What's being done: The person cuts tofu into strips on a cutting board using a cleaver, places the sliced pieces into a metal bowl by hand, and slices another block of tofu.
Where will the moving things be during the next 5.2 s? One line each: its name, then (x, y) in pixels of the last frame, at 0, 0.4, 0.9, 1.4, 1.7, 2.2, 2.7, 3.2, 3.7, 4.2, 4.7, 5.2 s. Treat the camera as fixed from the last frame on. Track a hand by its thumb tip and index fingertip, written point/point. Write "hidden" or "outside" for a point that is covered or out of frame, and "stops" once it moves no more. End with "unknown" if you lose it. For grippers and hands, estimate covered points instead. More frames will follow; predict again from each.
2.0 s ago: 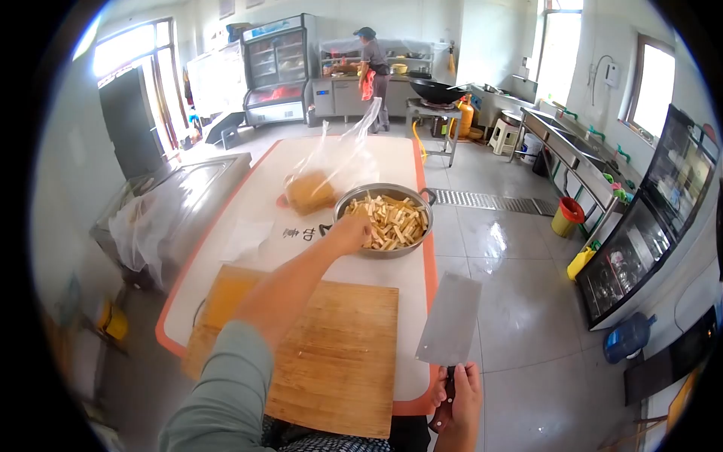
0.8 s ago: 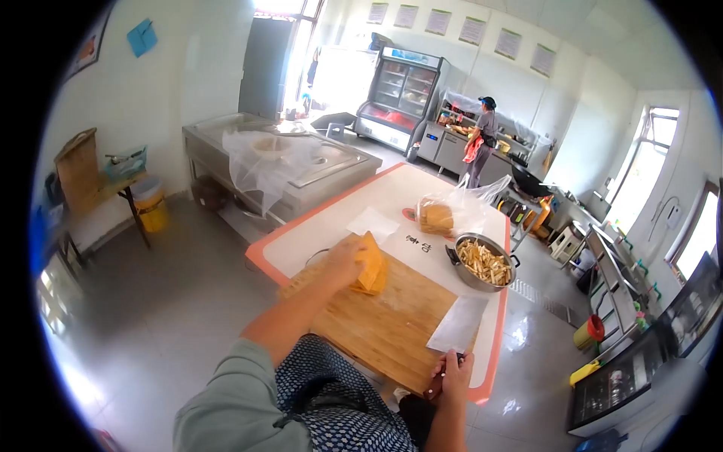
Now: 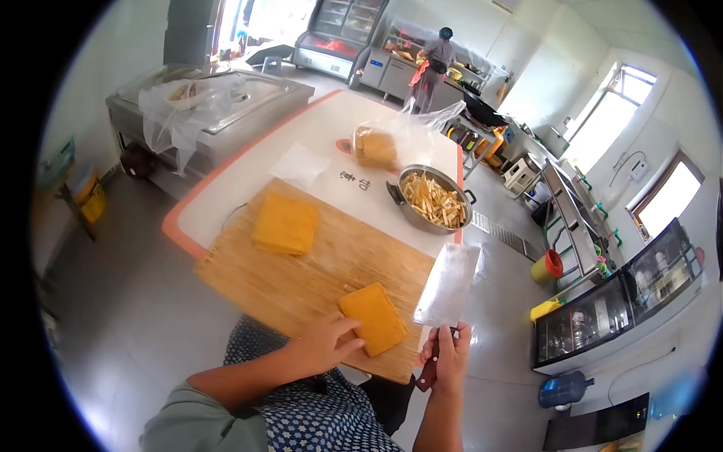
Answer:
steel cleaver: (445, 297) (399, 313) (386, 313) (386, 314) (382, 313) (384, 313) (381, 316) (381, 312) (372, 308) (390, 313) (435, 303) (440, 301)
orange tofu slab: (373, 319) (373, 318) (375, 318) (380, 313) (379, 315) (379, 315) (377, 316) (379, 314) (376, 310) (381, 305) stops
narrow orange tofu slab: hidden hidden hidden hidden hidden hidden hidden hidden hidden hidden (371, 327) (341, 293)
left hand: (359, 346)/(356, 324) (362, 348)/(372, 325) (360, 342)/(368, 322) (364, 343)/(375, 321) (360, 343)/(370, 322) (361, 341)/(370, 324) (359, 342)/(365, 326) (359, 342)/(372, 319) (357, 340)/(367, 321) (365, 335)/(370, 313) (359, 340)/(365, 308) (329, 298)/(326, 280)
right hand: (446, 326)/(450, 326) (421, 358)/(427, 325) (413, 364)/(407, 327) (413, 371)/(406, 330) (414, 374)/(403, 332) (417, 373)/(404, 332) (414, 377)/(400, 336) (414, 369)/(407, 328) (408, 360)/(393, 320) (422, 356)/(411, 321) (429, 333)/(453, 319) (430, 334)/(454, 319)

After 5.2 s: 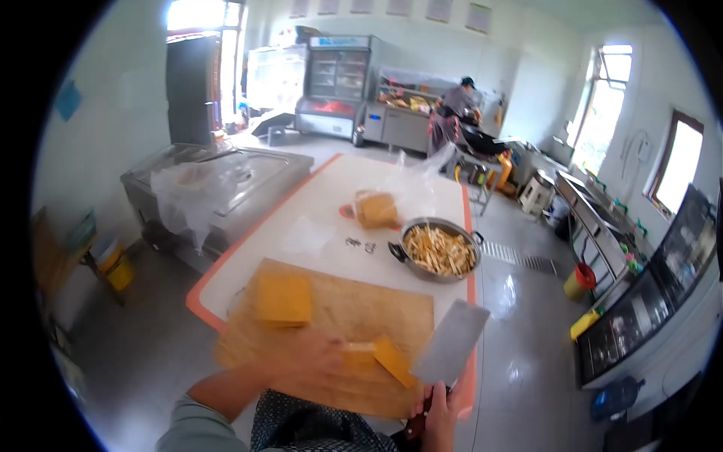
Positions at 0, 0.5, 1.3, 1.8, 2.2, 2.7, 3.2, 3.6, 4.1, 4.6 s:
steel cleaver: (448, 351) (449, 352) (444, 336) (425, 334) (430, 346) (433, 346) (376, 360) (374, 367) (379, 365) (376, 358)
orange tofu slab: (394, 360) (394, 360) (363, 363) (363, 366) (340, 344) (364, 372) (368, 375) (367, 378) (368, 376) (370, 371)
narrow orange tofu slab: (352, 355) (291, 279) stops
left hand: (339, 361)/(336, 345) (367, 355)/(384, 330) (364, 384)/(364, 360) (359, 381)/(367, 360) (341, 356)/(338, 327) (369, 390)/(362, 362) (369, 388)/(375, 370) (365, 389)/(374, 375) (363, 389)/(374, 373) (362, 390)/(378, 367)
right hand: (441, 385)/(466, 366) (440, 383)/(467, 367) (439, 372)/(449, 355) (428, 376)/(439, 356) (424, 381)/(431, 369) (425, 380)/(433, 366) (410, 403)/(406, 375) (408, 406)/(409, 391) (405, 399)/(416, 397) (403, 389)/(413, 388)

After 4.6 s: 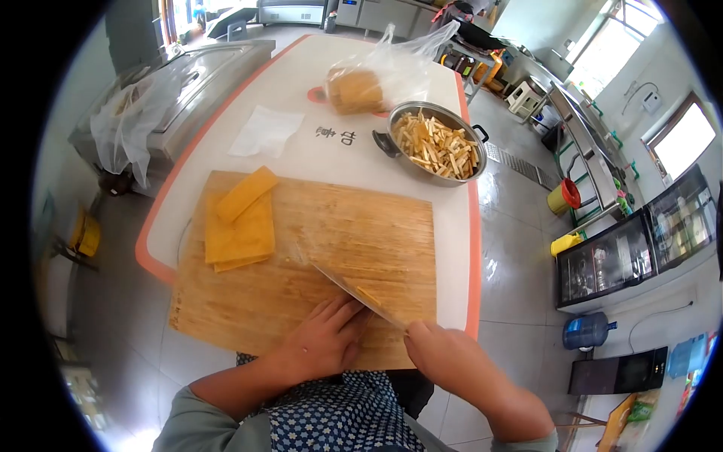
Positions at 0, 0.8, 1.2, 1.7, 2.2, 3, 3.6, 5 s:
steel cleaver: (368, 302) (374, 314) (355, 296) (381, 313) (344, 273) (344, 261) (343, 288) (353, 294)
left hand: (354, 343)/(371, 311) (354, 343)/(366, 316) (353, 345)/(367, 313) (353, 342)/(366, 310) (354, 342)/(361, 311) (354, 342)/(360, 314) stops
right hand: (407, 345)/(419, 341) (419, 357)/(430, 353) (402, 336)/(411, 333) (410, 348)/(423, 344) (382, 311)/(395, 310) (381, 304)/(398, 306) (383, 324)/(400, 323) (393, 327)/(410, 326)

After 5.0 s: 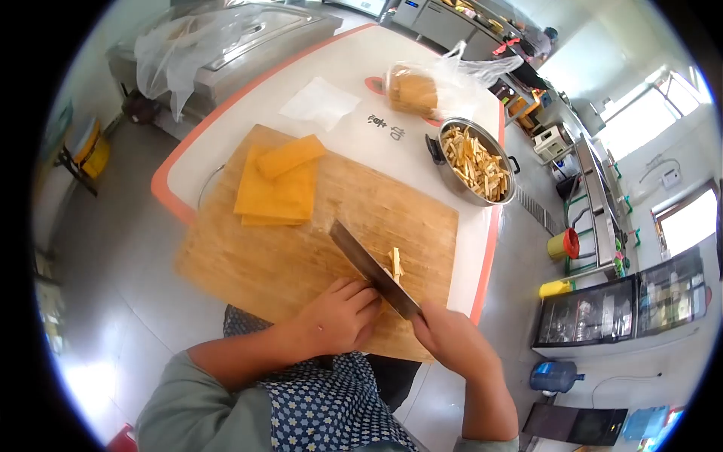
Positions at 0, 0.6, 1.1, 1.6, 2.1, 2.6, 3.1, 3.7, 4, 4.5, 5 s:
steel cleaver: (381, 279) (390, 294) (392, 263) (368, 271) (385, 292) (387, 264) (365, 282) (386, 303) (366, 268) (377, 300) (380, 290)
left hand: (367, 325)/(380, 304) (364, 322)/(376, 304) (358, 328)/(373, 308) (359, 329)/(376, 306) (356, 327)/(372, 306) (354, 329)/(368, 307) (356, 332)/(370, 308) (353, 331)/(366, 311) (355, 329)/(368, 311) (350, 332)/(366, 313) (349, 331)/(361, 314)
right hand: (413, 318)/(427, 321) (425, 334)/(437, 336) (423, 309)/(434, 311) (400, 311)/(414, 311) (422, 334)/(435, 334) (419, 311)/(428, 313) (400, 325)/(412, 322) (423, 343)/(434, 344) (402, 315)/(412, 314) (415, 339)/(425, 339) (419, 335)/(429, 335)

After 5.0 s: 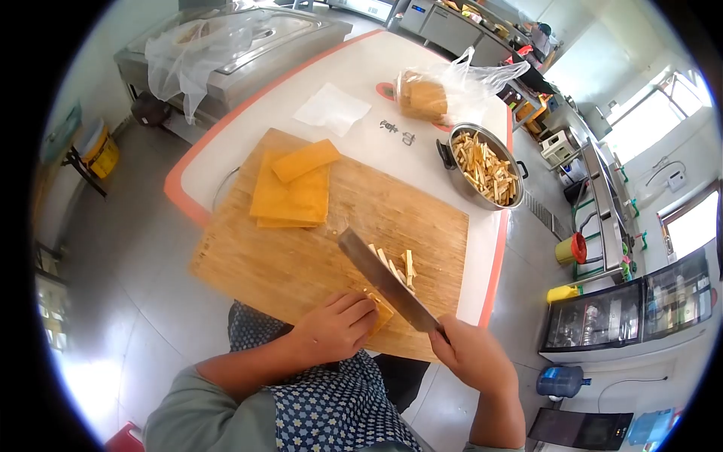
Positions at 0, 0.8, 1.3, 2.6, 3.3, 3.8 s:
steel cleaver: (394, 290) (389, 301) (375, 267) (387, 309) (395, 292) (362, 291)
right hand: (432, 334)/(441, 334) (426, 341)/(437, 340) (405, 311)/(417, 313) (423, 348)/(433, 348) (430, 336)/(440, 336) (399, 328)/(412, 328)

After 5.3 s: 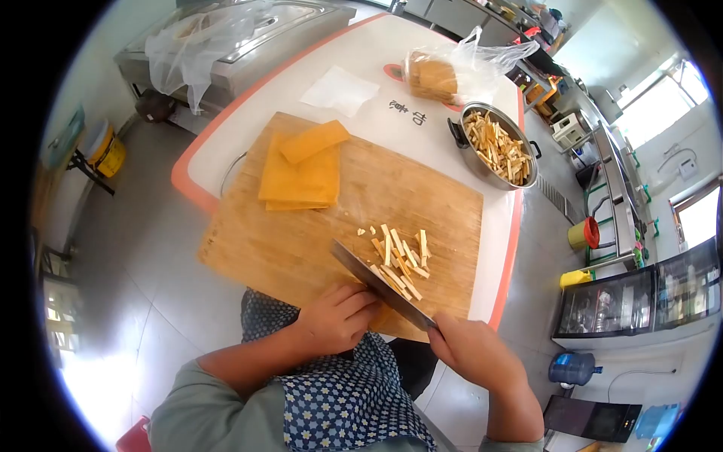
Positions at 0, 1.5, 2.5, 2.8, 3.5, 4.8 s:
steel cleaver: (390, 295) (382, 301) (354, 279) (380, 270) (381, 302) (366, 272)
right hand: (428, 334)/(440, 332) (423, 344)/(436, 341) (396, 321)/(408, 320) (418, 317)/(430, 315) (426, 344)/(437, 340) (411, 317)/(422, 316)

